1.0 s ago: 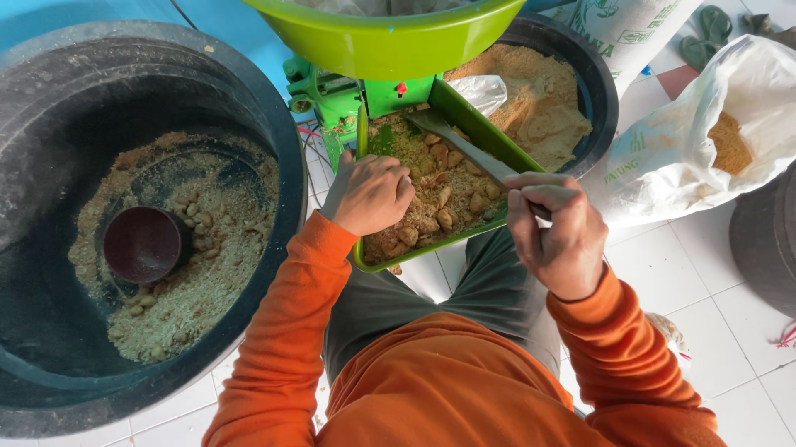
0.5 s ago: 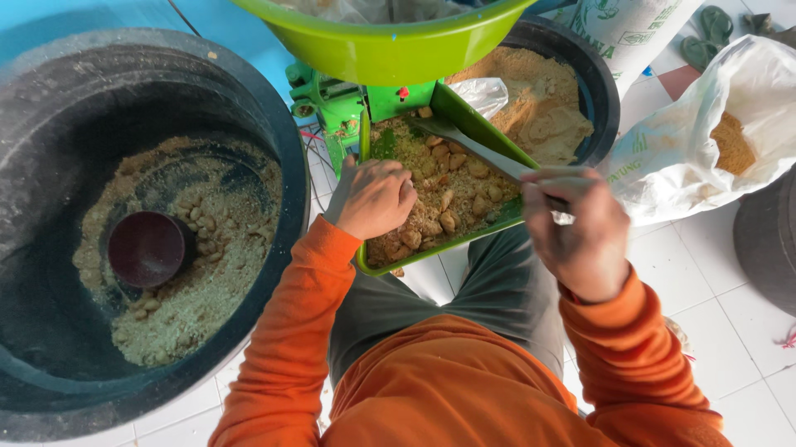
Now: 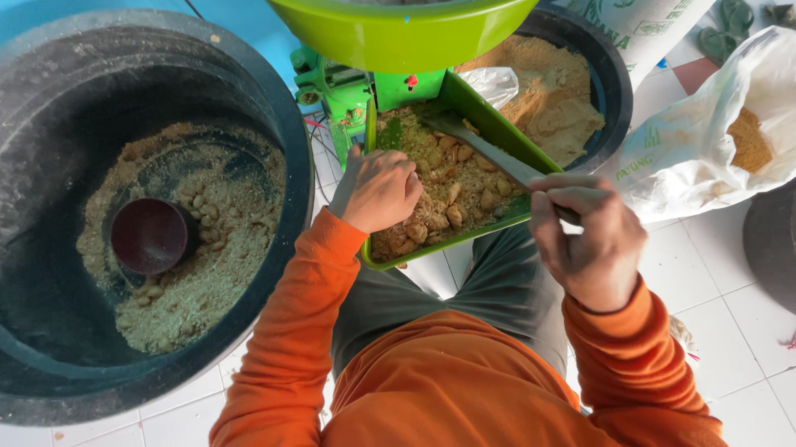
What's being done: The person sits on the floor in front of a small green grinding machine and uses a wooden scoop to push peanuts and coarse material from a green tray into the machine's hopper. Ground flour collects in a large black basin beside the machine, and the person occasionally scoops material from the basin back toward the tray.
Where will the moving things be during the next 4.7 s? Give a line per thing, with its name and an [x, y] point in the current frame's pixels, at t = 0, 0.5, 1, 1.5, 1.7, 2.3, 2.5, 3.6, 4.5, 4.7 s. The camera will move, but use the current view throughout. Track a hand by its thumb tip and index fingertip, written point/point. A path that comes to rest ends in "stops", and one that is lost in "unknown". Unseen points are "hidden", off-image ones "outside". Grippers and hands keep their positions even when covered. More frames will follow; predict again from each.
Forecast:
long wooden spatula: [498, 156] [468, 179] [566, 172] [561, 178] [527, 161] [481, 166] [467, 166] [512, 171] [496, 165] [451, 147]
left hand: [413, 180]/[403, 183] [415, 186]/[407, 189] [418, 172]/[415, 163] [417, 153]/[417, 154] [394, 167]/[392, 174] [397, 180]/[399, 179] [398, 179]/[398, 180] [406, 177]/[408, 170] [407, 184]/[409, 180] [408, 186]/[408, 181]
right hand: [531, 183]/[553, 183] [512, 224]/[529, 218] [655, 213]/[684, 199] [638, 213]/[670, 205] [586, 199]/[609, 187] [527, 208]/[543, 201] [504, 209]/[515, 200] [591, 195]/[616, 199] [558, 209]/[572, 201] [488, 198]/[495, 187]

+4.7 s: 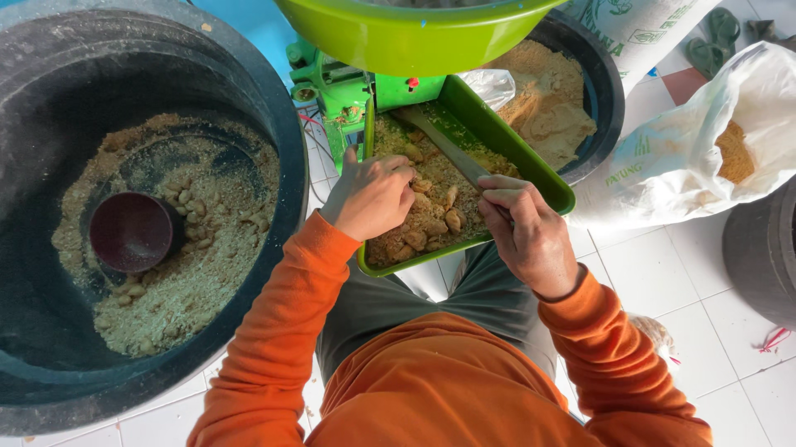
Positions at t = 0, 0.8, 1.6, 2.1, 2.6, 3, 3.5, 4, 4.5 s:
long wooden spatula: [454, 154] [459, 183] [615, 203] [541, 189] [537, 174] [476, 153] [481, 155] [482, 172] [474, 159]
left hand: [406, 190]/[405, 184] [407, 200]/[406, 191] [468, 193]/[467, 194] [404, 177]/[405, 165] [413, 177]/[403, 174] [416, 172]/[404, 166] [420, 175]/[409, 152] [417, 175]/[405, 163] [414, 175]/[408, 162]
right hand: [490, 207]/[498, 197] [513, 231]/[530, 225] outside/[777, 286] [604, 239]/[627, 237] [579, 207]/[600, 202] [510, 203]/[521, 197] [519, 209]/[533, 202] [522, 209]/[537, 205] [519, 201]/[527, 194]

